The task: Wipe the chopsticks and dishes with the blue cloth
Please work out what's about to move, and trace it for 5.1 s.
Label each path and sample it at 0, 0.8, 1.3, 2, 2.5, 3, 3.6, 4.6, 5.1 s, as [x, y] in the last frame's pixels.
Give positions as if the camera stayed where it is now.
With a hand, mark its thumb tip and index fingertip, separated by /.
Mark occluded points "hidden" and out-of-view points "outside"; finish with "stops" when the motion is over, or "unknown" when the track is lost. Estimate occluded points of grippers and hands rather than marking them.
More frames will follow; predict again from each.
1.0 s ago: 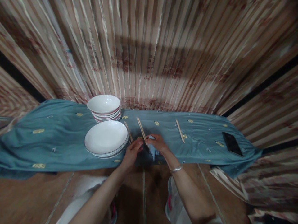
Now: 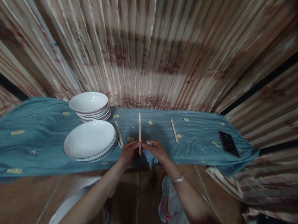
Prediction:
pair of wooden chopsticks: [140, 134] [143, 134] [143, 133] [145, 133] [141, 132] [144, 131] [145, 133] [150, 135] [150, 134]
blue cloth: [149, 156] [151, 141] [148, 143] [148, 146] [145, 145] [145, 142] [144, 140] [147, 142] [146, 143]
left hand: [141, 142]/[142, 141] [143, 142]/[143, 142] [144, 142]/[144, 142] [147, 144]/[145, 145] [142, 140]/[141, 142] [143, 140]/[142, 141] [144, 142]/[143, 144] [147, 147]/[146, 150] [144, 145]/[144, 152]
right hand: [142, 144]/[144, 148] [158, 129]/[151, 129] [153, 131]/[146, 130] [151, 135]/[143, 134] [147, 138]/[146, 141] [149, 138]/[147, 136] stops

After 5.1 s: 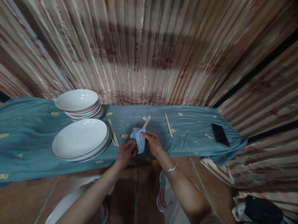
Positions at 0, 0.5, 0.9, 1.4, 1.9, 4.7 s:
pair of wooden chopsticks: [143, 130] [145, 133] [145, 131] [147, 132] [145, 131] [147, 137]
blue cloth: [139, 139] [143, 135] [141, 138] [145, 135] [141, 138] [151, 129]
left hand: [137, 141]/[137, 148] [140, 142]/[139, 144] [139, 141]/[138, 146] [139, 143]/[139, 148] [139, 142]/[138, 147] [143, 147]/[141, 147]
right hand: [141, 134]/[141, 135] [147, 130]/[149, 132] [144, 133]/[144, 134] [149, 130]/[149, 131] [144, 133]/[143, 133] [160, 122]/[158, 124]

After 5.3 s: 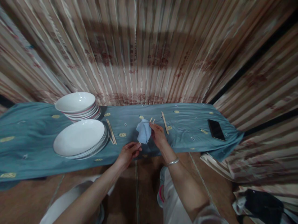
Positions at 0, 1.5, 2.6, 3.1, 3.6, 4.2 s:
pair of wooden chopsticks: [145, 135] [146, 136] [145, 133] [142, 136] [138, 136] [123, 140]
blue cloth: [144, 131] [147, 130] [144, 132] [142, 133] [138, 132] [123, 138]
left hand: [141, 144]/[140, 146] [142, 146]/[143, 149] [140, 145]/[141, 148] [137, 147]/[138, 150] [133, 149]/[135, 152] [117, 153]/[120, 157]
right hand: [150, 123]/[149, 126] [153, 121]/[153, 123] [149, 123]/[150, 126] [146, 124]/[147, 127] [143, 123]/[143, 126] [126, 129]/[127, 131]

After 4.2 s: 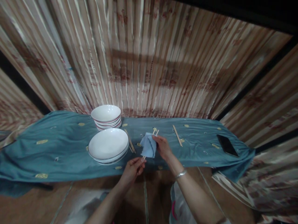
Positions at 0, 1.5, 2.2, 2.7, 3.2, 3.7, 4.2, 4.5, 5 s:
pair of wooden chopsticks: [149, 146] [155, 145] [152, 140] [160, 149] [159, 140] [157, 138] [158, 138] [150, 144] [148, 144]
blue cloth: [149, 145] [154, 148] [149, 146] [164, 139] [155, 144] [153, 146] [158, 152] [153, 162] [153, 166]
left hand: [146, 158]/[146, 163] [150, 156]/[149, 162] [148, 150]/[148, 158] [155, 157]/[156, 165] [156, 151]/[155, 156] [156, 149]/[154, 153] [149, 139]/[149, 139] [148, 139]/[150, 140] [149, 141]/[150, 142]
right hand: [152, 136]/[152, 138] [158, 139]/[158, 140] [152, 138]/[152, 139] [168, 132]/[168, 132] [159, 136]/[158, 138] [155, 139]/[154, 142] [158, 142]/[157, 144] [151, 151]/[149, 153] [149, 154]/[146, 156]

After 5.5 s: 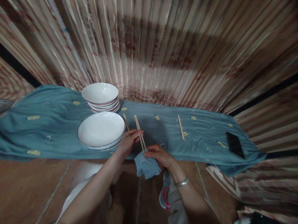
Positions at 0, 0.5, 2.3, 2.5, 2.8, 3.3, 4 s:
pair of wooden chopsticks: [141, 137] [145, 138] [157, 149] [153, 143] [152, 140] [149, 142] [148, 132]
blue cloth: [147, 165] [149, 165] hidden [158, 149] [157, 148] [155, 148] [156, 143]
left hand: [143, 131]/[144, 131] [148, 134]/[148, 134] [155, 147]/[162, 143] [153, 146]/[156, 138] [149, 144]/[149, 150] [149, 146]/[147, 152] [149, 140]/[148, 144]

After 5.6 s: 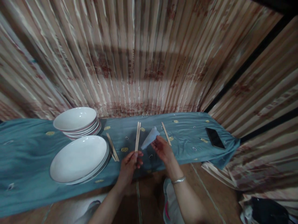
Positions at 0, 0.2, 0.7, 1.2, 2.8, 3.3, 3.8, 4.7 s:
pair of wooden chopsticks: [137, 144] [137, 144] [140, 144] [139, 145] hidden [146, 148] [143, 144] [147, 150]
blue cloth: [150, 138] [143, 139] [139, 142] [137, 142] [143, 143] [147, 140] [142, 144] [151, 139]
right hand: [157, 137]/[157, 138] [149, 141]/[150, 141] [142, 145]/[143, 145] [140, 147]/[141, 150] [145, 144]/[146, 150] [150, 141]/[151, 146] [144, 146]/[144, 149] [152, 140]/[152, 141]

